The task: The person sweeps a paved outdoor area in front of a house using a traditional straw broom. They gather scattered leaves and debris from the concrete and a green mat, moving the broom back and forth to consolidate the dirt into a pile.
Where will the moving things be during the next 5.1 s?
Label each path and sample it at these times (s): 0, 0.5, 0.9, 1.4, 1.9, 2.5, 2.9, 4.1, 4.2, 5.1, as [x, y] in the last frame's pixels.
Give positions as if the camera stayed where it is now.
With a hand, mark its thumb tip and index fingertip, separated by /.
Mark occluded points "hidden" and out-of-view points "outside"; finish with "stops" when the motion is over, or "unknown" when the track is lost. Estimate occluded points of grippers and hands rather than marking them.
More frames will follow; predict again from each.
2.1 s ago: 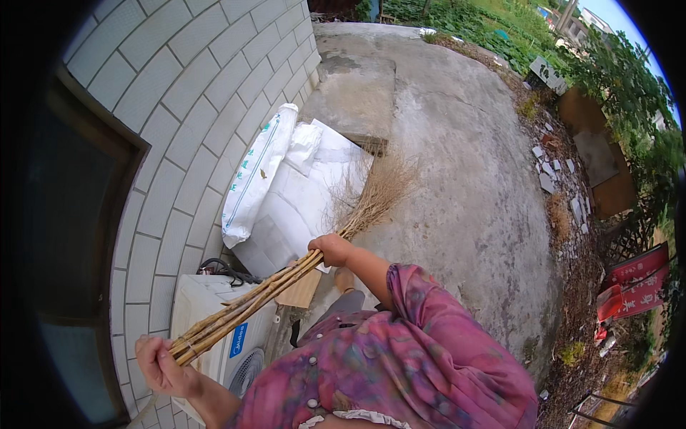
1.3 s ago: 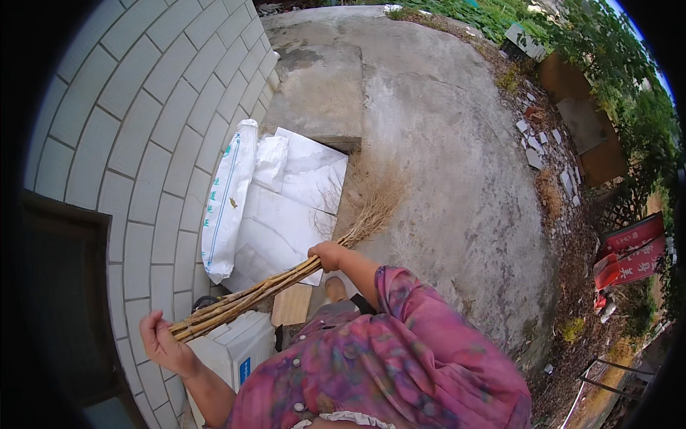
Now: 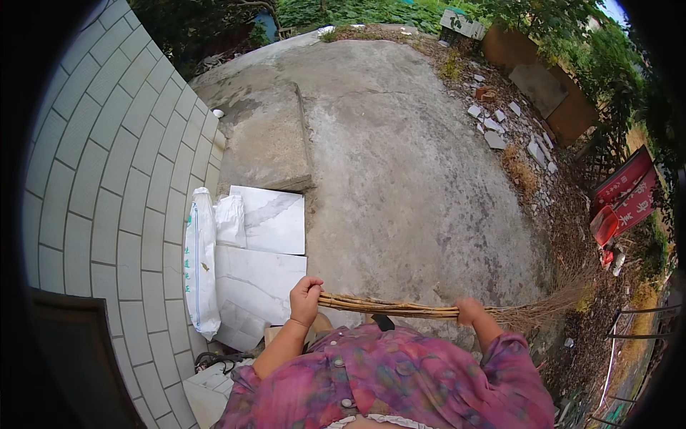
straw broom with bamboo handle: [445, 312] [364, 238] [440, 236] [483, 320] [512, 395] [554, 380] [470, 379] outside outside outside
left hand: [312, 286]/[316, 283] [153, 248]/[152, 243] [310, 120]/[318, 116] [562, 199]/[590, 172] [515, 354]/[534, 367] [490, 363]/[482, 392] [479, 368]/[465, 385] outside [499, 421]/[492, 427] outside
right hand: [459, 318]/[455, 309] [356, 249]/[352, 247] [438, 251]/[435, 245] [470, 328]/[483, 329] [499, 372]/[506, 381] unknown

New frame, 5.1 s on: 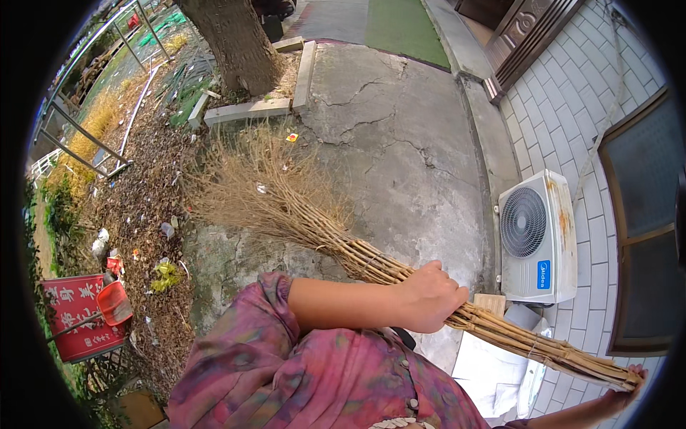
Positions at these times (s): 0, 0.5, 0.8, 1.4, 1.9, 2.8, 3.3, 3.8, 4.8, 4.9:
straw broom with bamboo handle: [429, 296] [424, 276] [294, 269] [402, 197] [226, 191] [297, 74] [225, 83] [305, 3] [282, 27] [263, 52]
crumpled white paper scrap: [262, 189] [262, 189] [209, 203] [151, 196] stops
scattered dry leaves: [230, 188] [230, 188] [240, 176] [190, 180] [147, 124] [172, 165] stops
left hand: [440, 310]/[446, 300] [405, 275]/[413, 271] [278, 273]/[281, 266] [396, 202]/[398, 194] [232, 206]/[234, 202] [303, 94]/[308, 89] [219, 99]/[220, 95] [318, 24]/[319, 17] [285, 45]/[286, 40] [268, 70]/[270, 66]

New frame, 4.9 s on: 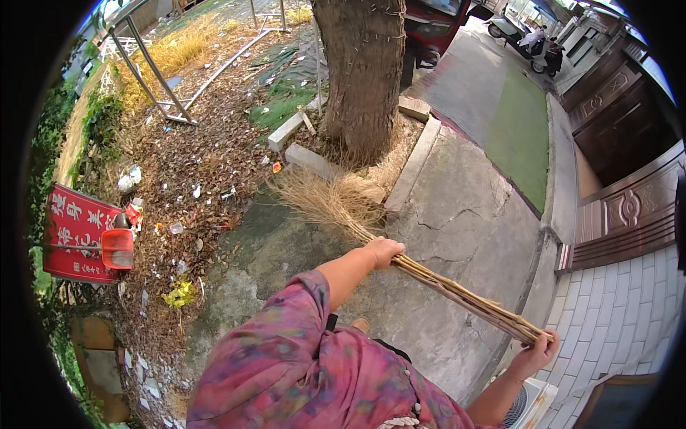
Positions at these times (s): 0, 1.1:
straw broom with bamboo handle: [401, 261] [495, 348]
left hand: [391, 259]/[396, 255] [486, 351]/[495, 348]

